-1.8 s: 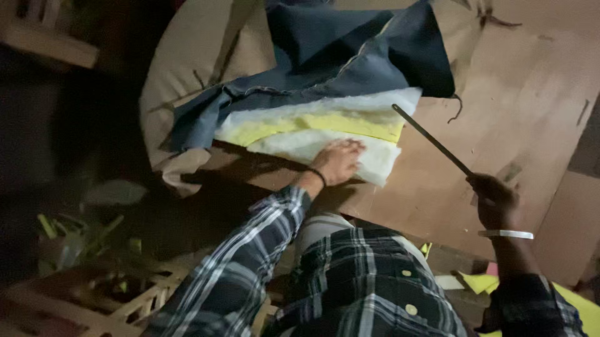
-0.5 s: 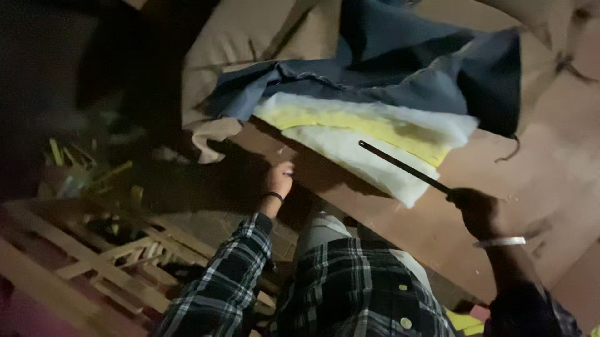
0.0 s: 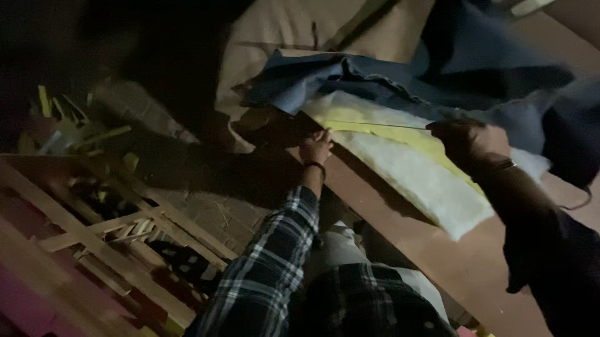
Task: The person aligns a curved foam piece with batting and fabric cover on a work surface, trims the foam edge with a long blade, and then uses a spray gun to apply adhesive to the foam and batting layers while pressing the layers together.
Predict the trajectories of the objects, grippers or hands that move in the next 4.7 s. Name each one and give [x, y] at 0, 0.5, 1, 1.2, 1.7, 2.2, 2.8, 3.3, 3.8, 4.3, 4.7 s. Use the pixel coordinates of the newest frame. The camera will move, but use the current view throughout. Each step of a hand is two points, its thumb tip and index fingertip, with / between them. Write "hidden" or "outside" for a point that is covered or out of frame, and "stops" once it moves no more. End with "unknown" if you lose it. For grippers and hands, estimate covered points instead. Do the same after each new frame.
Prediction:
long metal hacksaw blade: [382, 125] [371, 124] [374, 126] [370, 125] [383, 131] [384, 133] [397, 135] [424, 145] [424, 152] [421, 156] [418, 157]
left hand: [330, 130]/[328, 136] [330, 132]/[328, 135] [330, 134]/[330, 140] [329, 138]/[329, 143] [325, 139]/[323, 142] [320, 144]/[317, 144] [323, 132]/[321, 129] [374, 154]/[371, 141] [372, 154]/[367, 143] [367, 154]/[361, 139] [370, 153]/[370, 136]
right hand: [438, 134]/[434, 129] [415, 124]/[414, 119] [414, 127]/[413, 124] [410, 128]/[411, 127] [428, 133]/[429, 132] [445, 146]/[443, 146] [454, 150]/[448, 150] [461, 158]/[454, 156] [464, 171]/[459, 165] [467, 182]/[463, 174] [468, 189]/[464, 183]

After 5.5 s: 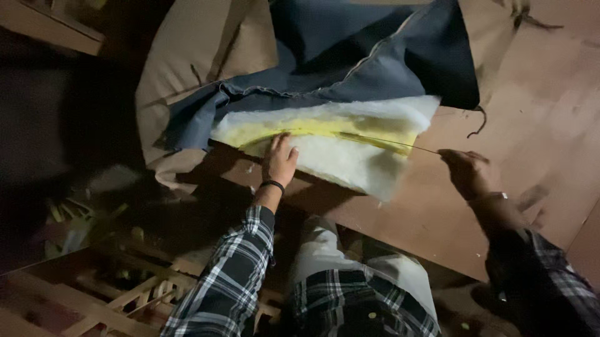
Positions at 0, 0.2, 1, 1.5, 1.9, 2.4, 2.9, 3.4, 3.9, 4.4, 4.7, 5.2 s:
long metal hacksaw blade: [392, 142] [438, 152] [463, 204] [430, 159] [363, 123] [353, 130] [344, 128] [346, 127] [360, 131] [361, 135] [381, 139] [375, 139]
left hand: [296, 149]/[290, 135] [300, 148]/[293, 134] [432, 174]/[419, 175] [305, 194]/[306, 189] [340, 163]/[321, 142] [334, 171]/[325, 144] [333, 170]/[323, 146] [332, 170]/[323, 140] [331, 170]/[322, 140] [330, 171]/[321, 141] [329, 170]/[322, 141] [326, 172]/[318, 143]
right hand: [458, 154]/[472, 144] [486, 175]/[491, 164] [512, 245]/[505, 239] [484, 195]/[475, 187] [418, 136]/[414, 130] [406, 137]/[397, 132] [393, 134]/[386, 130] [401, 133]/[392, 130] [410, 137]/[401, 132] [411, 145]/[405, 141] [433, 151]/[429, 145] [445, 151]/[469, 146]

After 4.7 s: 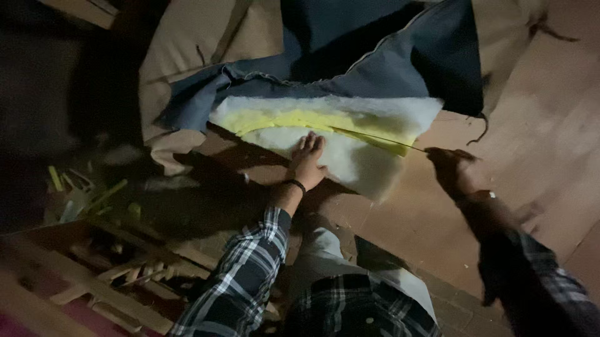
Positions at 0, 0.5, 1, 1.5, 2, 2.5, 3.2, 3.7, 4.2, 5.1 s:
long metal hacksaw blade: [382, 139] [377, 139] [396, 148] [486, 184] [444, 184] [423, 146] [348, 124] [354, 125] [363, 129] [402, 145]
left hand: [326, 166]/[322, 136] [323, 168]/[317, 138] [323, 165]/[316, 135] [346, 153]/[335, 131] [430, 159]/[428, 164] [366, 207]/[376, 205] [321, 151]/[307, 122] stops
right hand: [433, 157]/[431, 151] [446, 159]/[471, 156] [454, 166]/[456, 155] [534, 236]/[524, 225] [484, 237]/[478, 234] [475, 192]/[469, 187] [393, 136]/[389, 131] [401, 136]/[395, 131] [418, 144]/[414, 140] [457, 167]/[457, 160]

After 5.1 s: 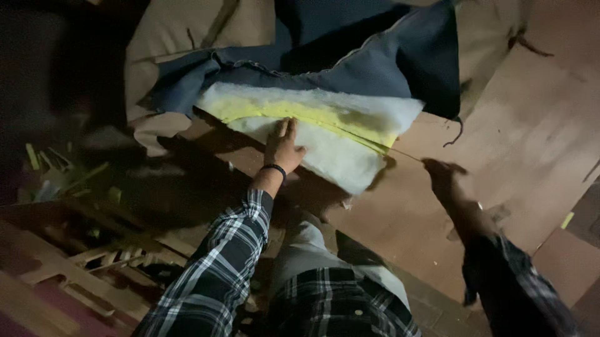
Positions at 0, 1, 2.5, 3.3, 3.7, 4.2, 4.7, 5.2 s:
long metal hacksaw blade: [384, 146] [290, 103] [266, 104] [297, 105] [304, 107] [326, 119] [339, 128] [363, 140]
left hand: [304, 147]/[292, 116] [268, 133]/[248, 119] [263, 133]/[249, 120] [267, 124]/[257, 110] [264, 129]/[255, 110] [301, 133]/[295, 116] [302, 131]/[293, 112] [299, 136]/[291, 120]
right hand: [434, 170]/[434, 164] [345, 111]/[338, 105] [319, 100]/[322, 100] [343, 109]/[346, 109] [354, 115]/[360, 118] [362, 124]/[367, 126] [385, 143]/[385, 141] [403, 154]/[402, 151]

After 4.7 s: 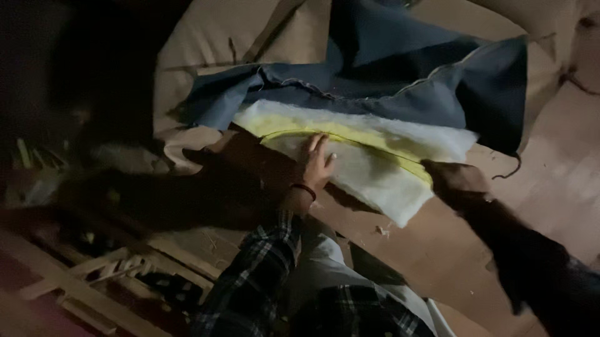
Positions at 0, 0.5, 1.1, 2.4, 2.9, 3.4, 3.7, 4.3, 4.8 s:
long metal hacksaw blade: [382, 151] [405, 164] [436, 187] [477, 237] stops
left hand: [336, 150]/[328, 130] [331, 154]/[324, 137] [326, 155]/[318, 139] [407, 217]/[419, 188] [410, 218]/[415, 194] [404, 213]/[416, 192] [398, 212]/[411, 195] [371, 168]/[365, 165] [327, 148]/[323, 148]
right hand: [430, 169]/[426, 165] [447, 180]/[442, 176] [481, 206]/[476, 199] [443, 299]/[459, 295] [427, 311]/[431, 306] [414, 310]/[417, 303] [415, 309]/[416, 301] [416, 295]/[419, 286] [413, 278]/[415, 269]

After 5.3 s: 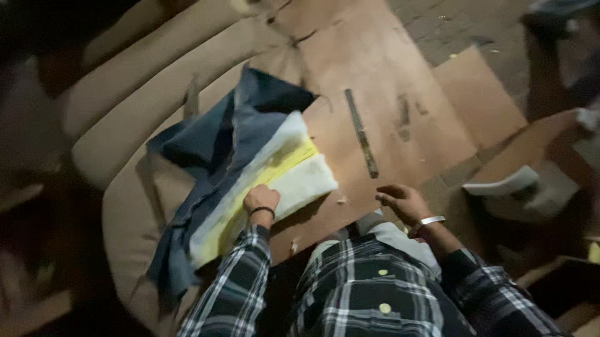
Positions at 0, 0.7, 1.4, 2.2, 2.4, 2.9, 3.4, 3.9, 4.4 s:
left hand: [273, 191]/[266, 194] [379, 157]/[378, 147] outside/[596, 99] outside outside outside outside outside outside
right hand: [380, 196]/[380, 191] [486, 188]/[480, 181] outside outside outside outside outside outside outside

